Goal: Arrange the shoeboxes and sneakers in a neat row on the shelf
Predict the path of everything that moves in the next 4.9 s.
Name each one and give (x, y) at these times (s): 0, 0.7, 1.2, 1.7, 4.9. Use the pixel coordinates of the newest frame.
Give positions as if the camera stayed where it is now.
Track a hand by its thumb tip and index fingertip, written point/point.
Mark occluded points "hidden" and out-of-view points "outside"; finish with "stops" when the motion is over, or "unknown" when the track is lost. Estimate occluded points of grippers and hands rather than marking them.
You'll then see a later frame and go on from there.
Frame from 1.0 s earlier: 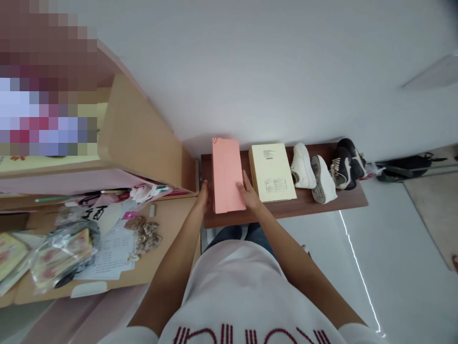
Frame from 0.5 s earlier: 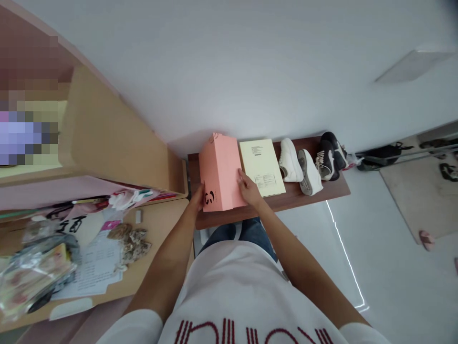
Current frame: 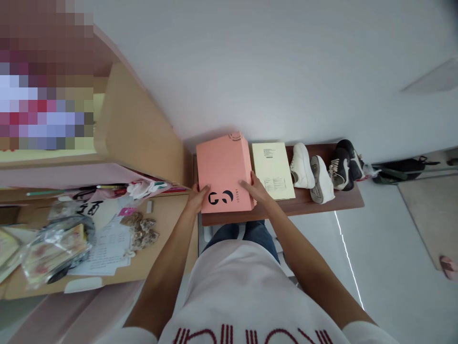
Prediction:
left hand: (210, 185)/(205, 183) (212, 184)/(202, 177) (212, 183)/(203, 176) (217, 180)/(204, 171) unknown

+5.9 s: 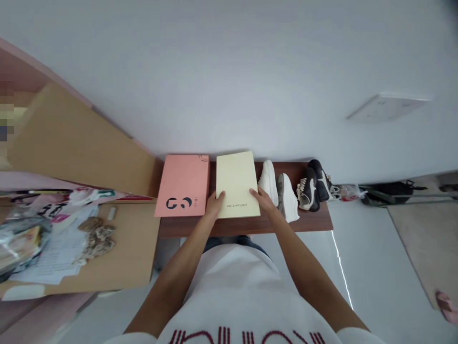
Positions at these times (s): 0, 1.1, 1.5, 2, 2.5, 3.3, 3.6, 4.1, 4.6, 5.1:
white sneaker: (288, 198) (288, 198) (288, 196) (287, 198) (284, 190) (280, 179) stops
black sneaker with white stripe: (308, 191) (308, 191) (308, 191) (308, 191) (308, 191) (308, 191) (308, 191) (308, 191) (306, 188) (303, 181)
left hand: (224, 192)/(222, 192) (220, 192)/(213, 187) (254, 191)/(248, 179) (271, 204)/(261, 194) (273, 204)/(269, 198) (271, 200)/(273, 197) (270, 201)/(273, 198) (281, 196)/(279, 192) (311, 212)/(304, 204) (315, 201)/(313, 196)
right hand: (251, 190)/(251, 186) (245, 192)/(248, 186) (282, 188)/(282, 182) (299, 206)/(298, 202) unknown

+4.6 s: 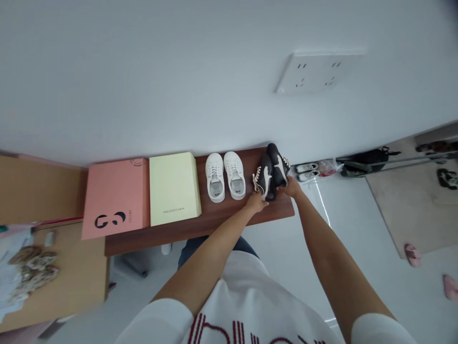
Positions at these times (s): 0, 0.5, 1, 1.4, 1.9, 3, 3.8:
pink shoebox: (116, 197) (116, 197) (116, 197) (116, 197) (116, 197) (94, 208) (117, 205)
black sneaker with white stripe: (264, 178) (258, 171) (256, 167) (256, 168) (256, 173) stops
left hand: (268, 205)/(263, 196) (268, 193)/(267, 187) (264, 187)/(264, 185) (264, 184)/(264, 183) (200, 232)/(207, 226) (40, 247)/(47, 233) (91, 229)/(101, 224)

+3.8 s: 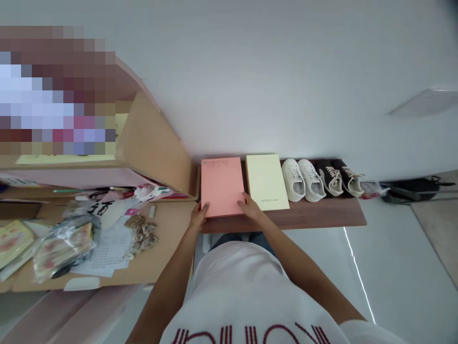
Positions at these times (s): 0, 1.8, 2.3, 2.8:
pale yellow shoebox: (267, 182) (284, 184) (268, 182) (267, 181)
left hand: (207, 202)/(204, 201) (288, 215)/(282, 200) (275, 207)/(261, 194) (305, 189)/(303, 187)

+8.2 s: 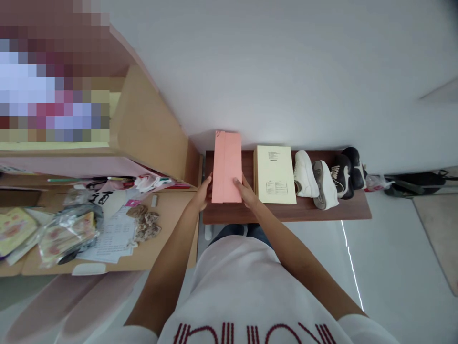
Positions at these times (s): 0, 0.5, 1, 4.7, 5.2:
right hand: (235, 179)/(239, 168) (252, 176)/(255, 165) (237, 179)/(242, 171) (288, 182)/(281, 176) (304, 180)/(303, 171)

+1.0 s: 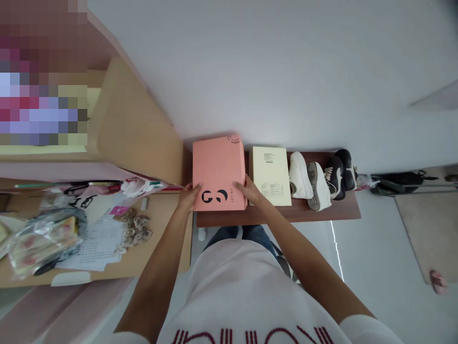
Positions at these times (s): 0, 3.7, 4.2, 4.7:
left hand: (202, 183)/(198, 183) (269, 184)/(261, 178) (263, 181)/(251, 181) (266, 181)/(257, 178)
right hand: (233, 183)/(237, 173) (285, 184)/(277, 178) (300, 183)/(299, 173) (293, 182)/(288, 174)

